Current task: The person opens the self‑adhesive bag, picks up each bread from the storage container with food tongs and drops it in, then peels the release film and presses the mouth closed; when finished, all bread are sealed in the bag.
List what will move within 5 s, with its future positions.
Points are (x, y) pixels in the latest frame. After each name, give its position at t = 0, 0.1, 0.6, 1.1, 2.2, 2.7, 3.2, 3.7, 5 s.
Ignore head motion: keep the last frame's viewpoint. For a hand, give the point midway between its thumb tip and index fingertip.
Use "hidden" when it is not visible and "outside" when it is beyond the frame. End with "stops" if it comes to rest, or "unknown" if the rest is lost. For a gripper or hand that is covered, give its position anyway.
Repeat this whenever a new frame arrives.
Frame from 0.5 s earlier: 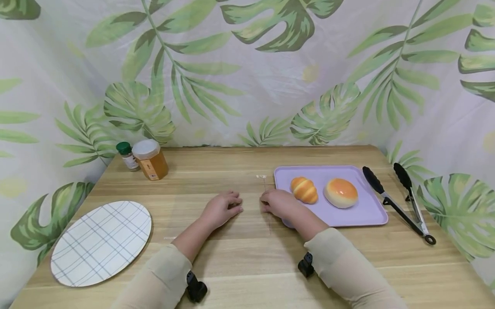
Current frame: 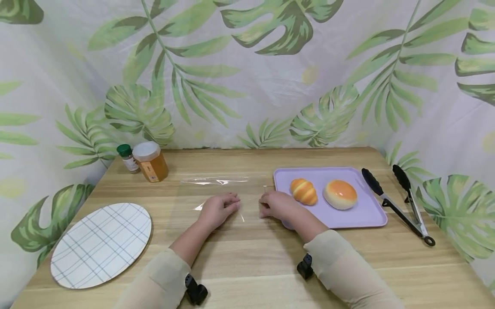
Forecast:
black and steel food tongs: (402, 208) (402, 208) (402, 208) (402, 208) (402, 208) (402, 208) (401, 206) (402, 206) (378, 217)
left hand: (231, 202) (230, 201) (225, 198) (222, 193) (221, 195) stops
right hand: (252, 209) (250, 208) (243, 206) (242, 206) (326, 187) (386, 198) (395, 207) (392, 210) (378, 223)

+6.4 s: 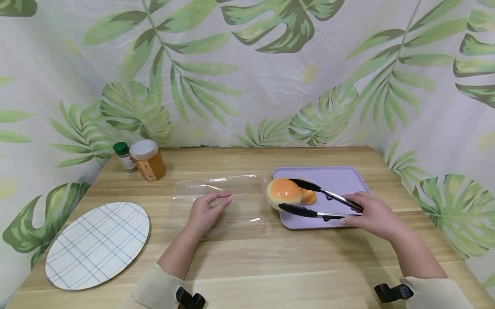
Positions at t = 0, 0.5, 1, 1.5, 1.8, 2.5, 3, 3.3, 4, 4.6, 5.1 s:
black and steel food tongs: (325, 205) (302, 204) (279, 208) (264, 210) (260, 209) (253, 207) (253, 207) (269, 204) (316, 204) (334, 208) (337, 212)
round golden bun: (284, 194) (262, 201) (241, 209) (230, 211) (225, 212) hidden hidden hidden hidden hidden hidden
right hand: (330, 208) (307, 203) (286, 206) (270, 207) (265, 206) (258, 203) (260, 202) (273, 203) (321, 207) (339, 216) (338, 220)

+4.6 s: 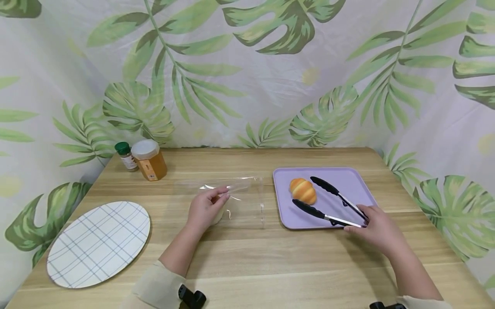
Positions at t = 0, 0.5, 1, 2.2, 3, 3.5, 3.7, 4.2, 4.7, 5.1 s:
black and steel food tongs: (334, 209) (337, 212) (337, 212) (284, 207) (274, 209) (274, 209) (281, 208) (343, 199) (397, 199) (401, 201)
striped croissant: (302, 191) (302, 190) (302, 190) (247, 199) (240, 198) stops
right hand: (339, 217) (338, 220) (339, 220) (291, 210) (278, 211) (279, 211) (288, 212) (346, 205) (390, 204) (397, 206)

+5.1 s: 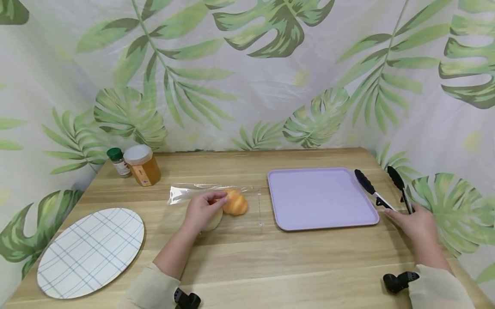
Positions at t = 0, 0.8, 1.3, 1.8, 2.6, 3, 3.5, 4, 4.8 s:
left hand: (220, 196) (220, 196) (221, 196) (220, 194) (220, 193) (218, 190) (222, 174) (237, 179) (227, 184)
right hand: (390, 204) (388, 204) (375, 195) (279, 217) (240, 214) (241, 213) (244, 217) stops

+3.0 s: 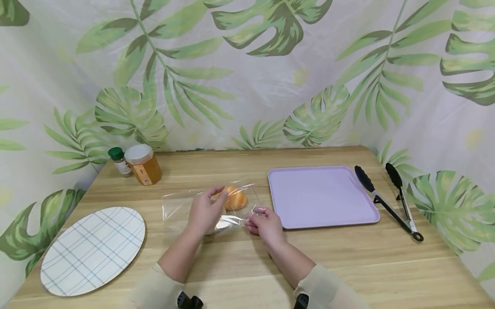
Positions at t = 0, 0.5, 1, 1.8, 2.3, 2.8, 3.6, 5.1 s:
clear plastic self-adhesive bag: (215, 212) (217, 213) (220, 212) (216, 215) (220, 216) (229, 190) (231, 179) (233, 189)
round golden bun: (208, 216) (212, 218) (217, 218) (211, 223) (223, 224) (234, 200) (235, 195) (236, 213)
striped croissant: (234, 198) (236, 200) (237, 201) (232, 200) (222, 192) (220, 175) (219, 171) (225, 196)
left hand: (218, 189) (222, 173) (237, 178) (227, 183) (206, 171) (189, 161) (182, 152) (186, 163)
right hand: (241, 212) (244, 215) (244, 216) (245, 216) (254, 195) (258, 168) (267, 151) (267, 161)

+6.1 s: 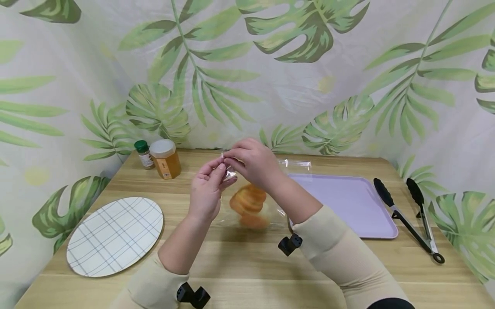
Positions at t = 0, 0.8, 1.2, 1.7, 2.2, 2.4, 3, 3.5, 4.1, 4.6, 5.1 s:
right hand: (217, 158) (220, 157) (219, 159) (219, 159) (220, 162) (220, 161) (222, 160) (224, 158) (221, 159) (228, 156) (234, 152)

